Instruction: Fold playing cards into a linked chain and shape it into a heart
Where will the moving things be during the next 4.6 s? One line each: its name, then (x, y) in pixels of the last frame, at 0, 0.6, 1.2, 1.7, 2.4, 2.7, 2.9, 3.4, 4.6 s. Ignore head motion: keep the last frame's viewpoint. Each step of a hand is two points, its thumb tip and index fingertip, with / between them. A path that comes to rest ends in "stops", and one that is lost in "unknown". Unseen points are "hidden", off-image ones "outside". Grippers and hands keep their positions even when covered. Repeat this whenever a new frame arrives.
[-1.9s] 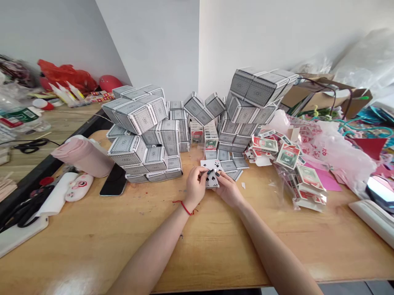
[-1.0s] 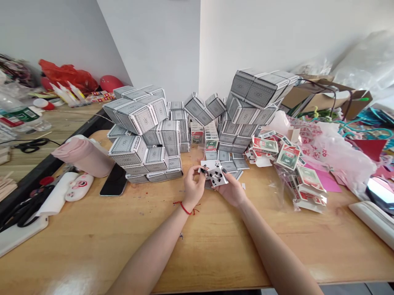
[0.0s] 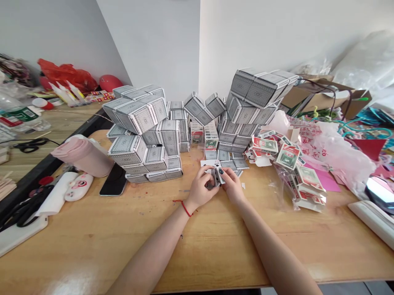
playing card with grey patterned back: (210, 182) (210, 180) (210, 182) (209, 182) (210, 183) (210, 183) (210, 183) (211, 183) (214, 191)
left hand: (217, 186)/(213, 186) (218, 185)/(215, 169) stops
right hand: (222, 172)/(220, 173) (223, 173)/(222, 169) (219, 173)/(220, 170) (219, 174)/(221, 169) (217, 176)/(219, 167) (218, 176)/(217, 167) (218, 178)/(216, 169) (218, 179)/(219, 166) (216, 181)/(223, 163)

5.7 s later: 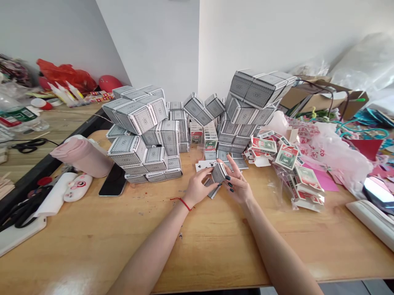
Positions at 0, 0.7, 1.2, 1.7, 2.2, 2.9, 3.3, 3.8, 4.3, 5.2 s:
playing card with grey patterned back: (219, 172) (214, 172) (214, 174) (215, 173) (216, 178) (217, 177) (213, 182) (216, 179) (203, 169) (196, 167)
left hand: (218, 185)/(215, 169) (212, 181)/(212, 167) (212, 181)/(212, 168) (212, 181)/(213, 168) (214, 185)/(217, 171) (217, 183)/(216, 170) (210, 177)/(211, 178) (214, 179)/(214, 178) (200, 169)/(200, 164) (211, 179)/(216, 170)
right hand: (228, 178)/(228, 156) (222, 173)/(219, 175) (221, 173)/(218, 176) (222, 173)/(219, 177) (222, 173)/(218, 173) (223, 173)/(222, 174) (217, 177)/(218, 179) (224, 175)/(224, 175) (216, 177)/(217, 171) (219, 178)/(213, 170)

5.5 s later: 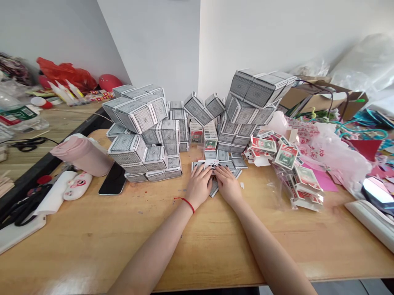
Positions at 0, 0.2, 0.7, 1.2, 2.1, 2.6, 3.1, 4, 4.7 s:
seven of spades playing card: (209, 166) (208, 166) (209, 166) (209, 168) (210, 170) (213, 170) (216, 173) stops
left hand: (212, 180)/(215, 171) (211, 178)/(214, 172) (209, 176)/(214, 172) (208, 176)/(212, 173) (207, 174)/(211, 170) (210, 177)/(215, 170) (208, 176)/(216, 173) (209, 178)/(218, 174) (208, 175)/(207, 164)
right hand: (218, 177)/(211, 171) (218, 176)/(211, 173) (219, 175)/(212, 174) (219, 175)/(212, 171) (218, 176)/(215, 181) (219, 175)/(217, 177) (226, 173)/(225, 173) (222, 172)/(221, 165) (223, 171)/(222, 169)

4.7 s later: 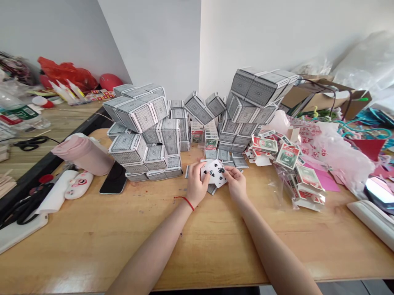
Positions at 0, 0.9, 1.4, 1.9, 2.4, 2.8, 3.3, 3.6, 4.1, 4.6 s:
left hand: (209, 174)/(207, 164) (209, 173)/(210, 174) (207, 172)/(206, 172) (206, 172)/(206, 164) (205, 173)/(205, 163) (206, 173)/(205, 163) (207, 173)/(205, 164) (207, 173)/(206, 163) (203, 175)/(203, 164) (203, 175)/(203, 166)
right hand: (224, 171)/(223, 168) (222, 171)/(221, 175) (222, 171)/(222, 173) (219, 173)/(219, 169) (221, 173)/(221, 165) (221, 173)/(221, 163) (220, 174)/(220, 163) (221, 173)/(220, 165) (218, 171)/(217, 164) (215, 170)/(214, 163)

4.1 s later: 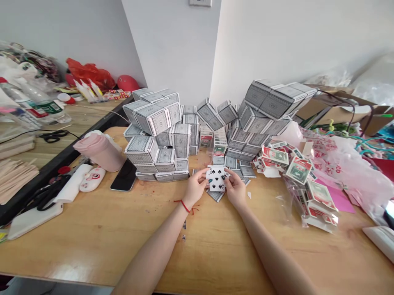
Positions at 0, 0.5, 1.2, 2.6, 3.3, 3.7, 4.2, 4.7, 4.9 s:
left hand: (210, 181)/(210, 170) (210, 181)/(209, 172) (209, 178)/(207, 172) (210, 179)/(209, 179) (209, 180)/(211, 179) (214, 183)/(215, 182) (215, 184)/(213, 183) (210, 177)/(212, 179) (212, 180)/(214, 178)
right hand: (225, 179)/(224, 171) (222, 177)/(221, 170) (222, 179)/(219, 178) (222, 181)/(220, 181) (225, 181)/(223, 184) (223, 183)/(222, 185) (223, 185)/(222, 186) (225, 181)/(223, 183) (225, 180)/(224, 183)

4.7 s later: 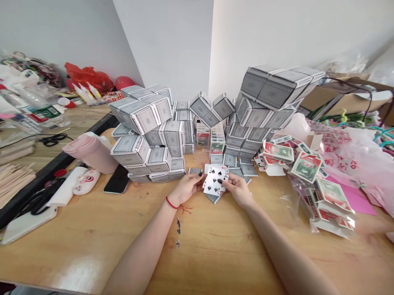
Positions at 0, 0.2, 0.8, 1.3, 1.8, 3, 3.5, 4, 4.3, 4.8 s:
left hand: (206, 177)/(209, 179) (207, 180)/(211, 178) (211, 183)/(212, 182) (209, 179)/(205, 184) (210, 178)/(203, 190) (210, 178)/(209, 183) stops

